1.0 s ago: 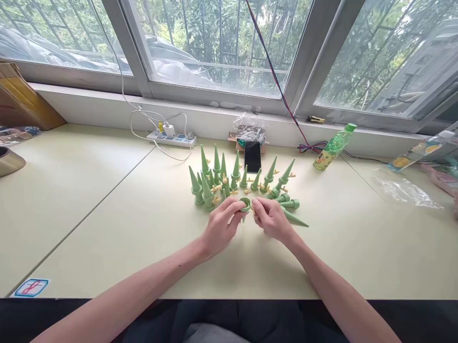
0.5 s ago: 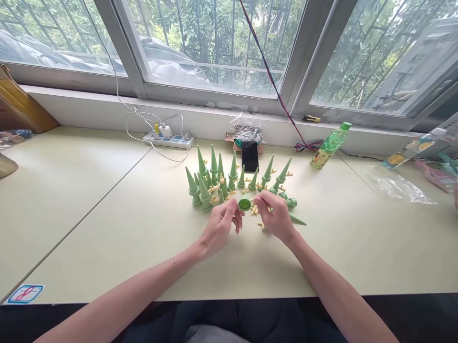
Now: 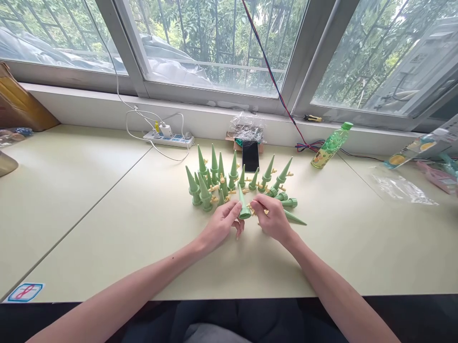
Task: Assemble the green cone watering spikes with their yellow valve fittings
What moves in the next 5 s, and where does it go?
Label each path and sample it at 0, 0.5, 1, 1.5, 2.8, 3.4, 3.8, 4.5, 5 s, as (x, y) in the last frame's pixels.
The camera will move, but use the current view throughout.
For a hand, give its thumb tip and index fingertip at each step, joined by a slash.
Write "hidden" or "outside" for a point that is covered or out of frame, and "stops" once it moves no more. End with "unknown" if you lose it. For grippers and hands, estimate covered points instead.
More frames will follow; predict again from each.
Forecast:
green cone watering spike: (243, 205) (242, 206) (247, 201) (245, 216) (245, 207) (244, 203) (246, 201) (246, 214) (247, 214)
yellow valve fitting: (251, 206) (250, 205) (255, 197) (249, 206) (251, 205) (252, 204) (254, 200) (250, 207) (249, 210)
left hand: (243, 204)/(247, 216) (246, 213)/(250, 209) (243, 203)/(240, 193) (244, 204)/(245, 207) (240, 202)/(248, 219) (248, 217)/(248, 212) (244, 205)/(245, 198) (246, 207)/(246, 206) (247, 213)/(246, 203)

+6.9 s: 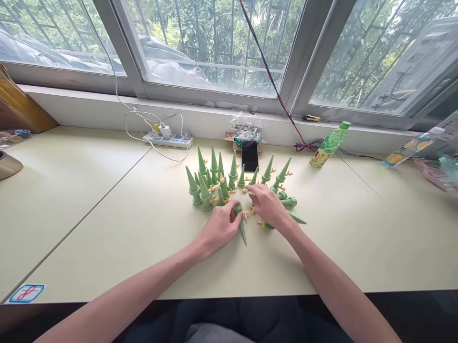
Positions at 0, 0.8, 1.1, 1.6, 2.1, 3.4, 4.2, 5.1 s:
yellow valve fitting: (245, 214) (246, 214) (246, 214) (247, 216) (246, 214) (246, 208) stops
left hand: (244, 213)/(246, 207) (256, 238)/(247, 250) (256, 239)/(246, 250) (249, 218)/(250, 213) (247, 220)/(249, 210) (250, 213)/(248, 208) (246, 211)/(246, 204) (246, 214)/(247, 204)
right hand: (252, 195)/(245, 192) (249, 198)/(240, 196) (248, 200)/(240, 199) (255, 192)/(248, 194) (253, 194)/(254, 197) (253, 199)/(252, 204) (247, 207)/(245, 206) (246, 206)/(253, 214)

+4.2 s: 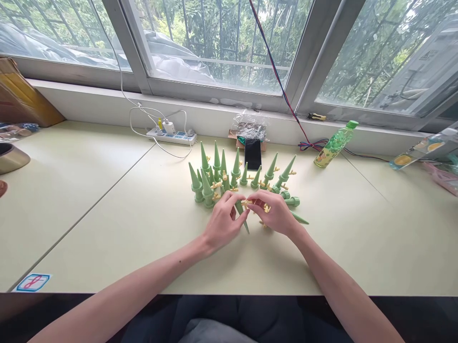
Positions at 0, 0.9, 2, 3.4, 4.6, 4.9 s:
right hand: (249, 205)/(247, 204) (248, 204)/(255, 212) (248, 205)/(250, 207) (250, 201)/(261, 214) (253, 200)/(260, 212) (251, 207)/(252, 210)

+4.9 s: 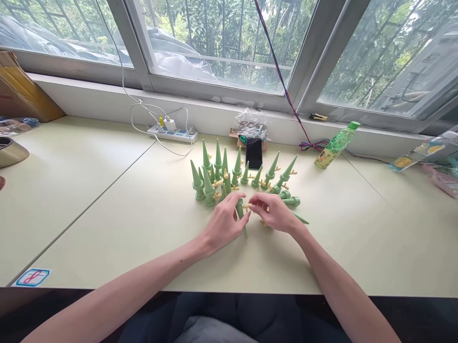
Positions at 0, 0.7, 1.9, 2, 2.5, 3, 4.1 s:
green cone watering spike: (241, 212) (242, 216) (250, 206) (248, 206) (246, 200) (241, 187) (241, 187)
yellow valve fitting: (246, 207) (247, 208) (254, 202) (253, 204) (246, 200) (244, 187) (244, 187)
green cone watering spike: (283, 194) (283, 194) (283, 194) (283, 194) hidden hidden (271, 194)
left hand: (248, 212)/(248, 199) (248, 215)/(250, 202) (247, 211)/(253, 205) (248, 210)/(252, 207) (244, 206)/(243, 205) (250, 216)/(247, 220) (250, 216)/(254, 212)
right hand: (251, 206)/(252, 209) (252, 204)/(262, 215) (257, 192)/(268, 206) (255, 193)/(266, 208) (254, 194)/(259, 204) (262, 190)/(261, 195) (278, 188)/(275, 185)

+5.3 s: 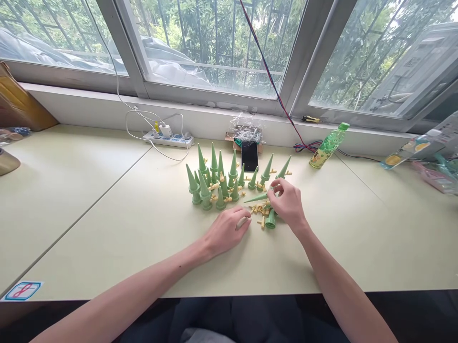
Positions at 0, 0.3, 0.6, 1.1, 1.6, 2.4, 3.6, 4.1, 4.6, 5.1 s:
green cone watering spike: (261, 196) (253, 196) (244, 202) (239, 202) stops
yellow valve fitting: hidden hidden hidden hidden hidden (252, 205) (246, 201) stops
left hand: (249, 220)/(252, 222) (252, 216)/(254, 210) (245, 208)/(250, 197) (239, 203)/(243, 204) (237, 200)/(241, 203) (241, 200)/(239, 207) (242, 201)/(237, 208) (241, 203)/(237, 209) (240, 201)/(238, 206) (240, 201)/(239, 206)
right hand: (270, 190)/(271, 189) (266, 188)/(267, 187) (256, 194)/(257, 194) (251, 197)/(251, 198) (252, 209)/(249, 204) (253, 208)/(248, 206) (248, 200)/(246, 199) (247, 201)/(247, 201) (246, 201)/(245, 199) (246, 202)/(247, 208)

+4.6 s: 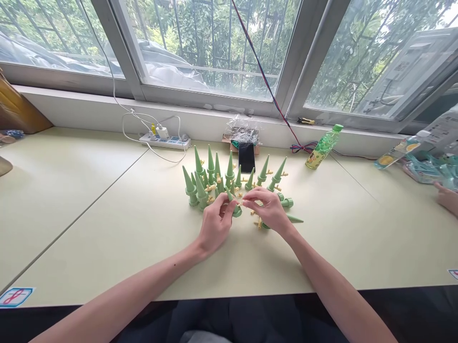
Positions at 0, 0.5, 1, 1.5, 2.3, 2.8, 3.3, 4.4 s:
green cone watering spike: (234, 204) (234, 204) (236, 202) (240, 204) (241, 202) (238, 202) (242, 202) (243, 199)
yellow valve fitting: (240, 202) (241, 203) (243, 199) (246, 197) (248, 198) (247, 199) (250, 198) (250, 196)
left hand: (237, 202)/(235, 207) (237, 203)/(236, 207) (241, 208)/(245, 200) (236, 201)/(238, 216) (243, 208)/(240, 211) (232, 196)/(245, 218) (243, 206)/(248, 211) (241, 205)/(238, 201)
right hand: (243, 202)/(242, 201) (243, 203)/(244, 209) (246, 198)/(250, 207) (249, 197)/(248, 201) (249, 196)/(254, 207) (248, 198)/(249, 205) (249, 198)/(253, 207) (252, 194)/(256, 204)

